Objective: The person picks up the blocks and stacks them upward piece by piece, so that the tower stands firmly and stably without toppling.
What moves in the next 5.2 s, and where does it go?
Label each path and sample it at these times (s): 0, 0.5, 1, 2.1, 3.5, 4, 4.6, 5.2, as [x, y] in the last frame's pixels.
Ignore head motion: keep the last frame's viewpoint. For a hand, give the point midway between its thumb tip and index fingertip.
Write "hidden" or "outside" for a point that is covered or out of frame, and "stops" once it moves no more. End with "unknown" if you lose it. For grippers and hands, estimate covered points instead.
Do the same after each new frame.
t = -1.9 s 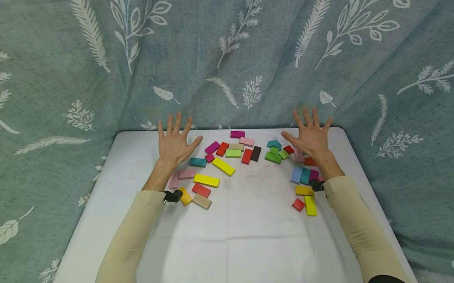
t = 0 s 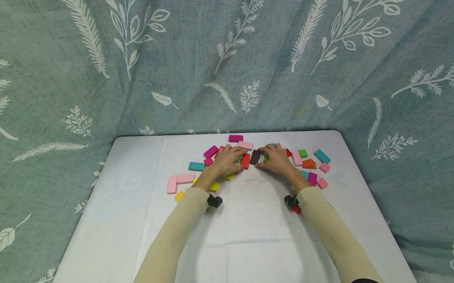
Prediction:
red rectangular block: [245, 160] [243, 173] [241, 192] stops
black rectangular block: [255, 157] [253, 171] [250, 192] stops
red rectangular block: [201, 194] [201, 194] [201, 194] [201, 194] [200, 195] [201, 194] [226, 194] [234, 194]
green rectangular block: [266, 158] [266, 158] [266, 158] [266, 158] [273, 165] [272, 168] [262, 187] [259, 193]
left hand: [238, 159] [235, 173] [234, 193] [230, 190] [194, 188] [194, 189] [220, 191] [228, 191]
right hand: [249, 157] [247, 170] [243, 192] [248, 184] [263, 164] [262, 168] [252, 187] [249, 193]

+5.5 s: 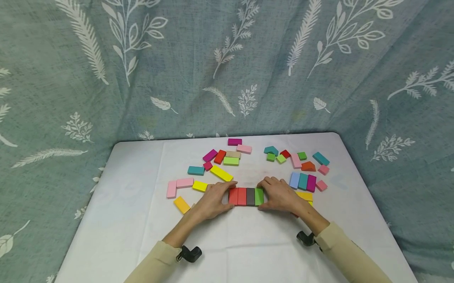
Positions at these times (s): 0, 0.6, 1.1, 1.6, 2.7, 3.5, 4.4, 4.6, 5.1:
light blue rectangular block: [294, 180] [294, 180] [294, 180] [292, 180] [254, 178] [244, 182] [238, 185] stops
right hand: [249, 198] [249, 198] [276, 180] [280, 180] [244, 178] [237, 182] [231, 182] stops

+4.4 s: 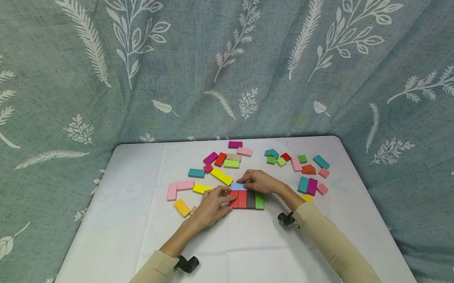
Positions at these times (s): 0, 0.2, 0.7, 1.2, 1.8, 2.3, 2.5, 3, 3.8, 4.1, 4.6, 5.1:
pink rectangular block: [297, 164] [297, 164] [297, 164] [297, 164] [296, 162] [295, 162] [293, 163] [289, 165] [259, 181] [256, 185] stops
right hand: [231, 184] [231, 184] [231, 184] [236, 182] [280, 162] [288, 162] [285, 163] [281, 162] [251, 178] [247, 181] [246, 184] [245, 185]

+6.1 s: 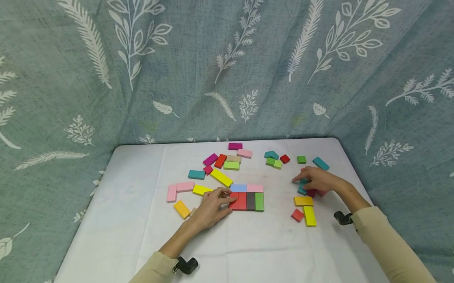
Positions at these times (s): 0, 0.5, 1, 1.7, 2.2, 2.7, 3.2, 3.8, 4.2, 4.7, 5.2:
teal rectangular block: [302, 187] [302, 184] [292, 184] [256, 202] [245, 215] [242, 216] [239, 215] stops
right hand: [288, 184] [290, 185] [283, 182] [247, 199] [236, 211] [235, 212] [234, 210] [236, 208] [259, 195] [292, 186] [301, 188]

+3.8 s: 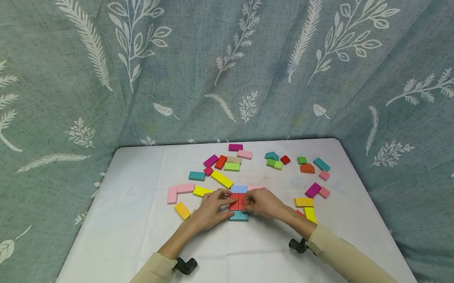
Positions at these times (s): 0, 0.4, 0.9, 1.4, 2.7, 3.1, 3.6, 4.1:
magenta rectangular block: [313, 190] [313, 190] [313, 190] [313, 190] [268, 214] [264, 217] [260, 217] [257, 216]
right hand: [237, 209] [259, 196] [293, 187] [301, 189] [258, 210] [255, 214] [253, 212] [251, 212]

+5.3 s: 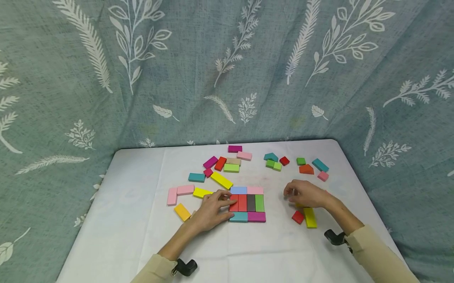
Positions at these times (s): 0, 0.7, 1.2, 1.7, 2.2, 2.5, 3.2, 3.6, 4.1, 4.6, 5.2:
orange-yellow rectangular block: [299, 205] [301, 203] [293, 199] [260, 203] [244, 204] [241, 203] stops
right hand: [277, 198] [290, 203] [280, 195] [252, 197] [237, 200] [233, 198] [232, 198] [233, 197] [233, 196] [266, 188] [301, 208]

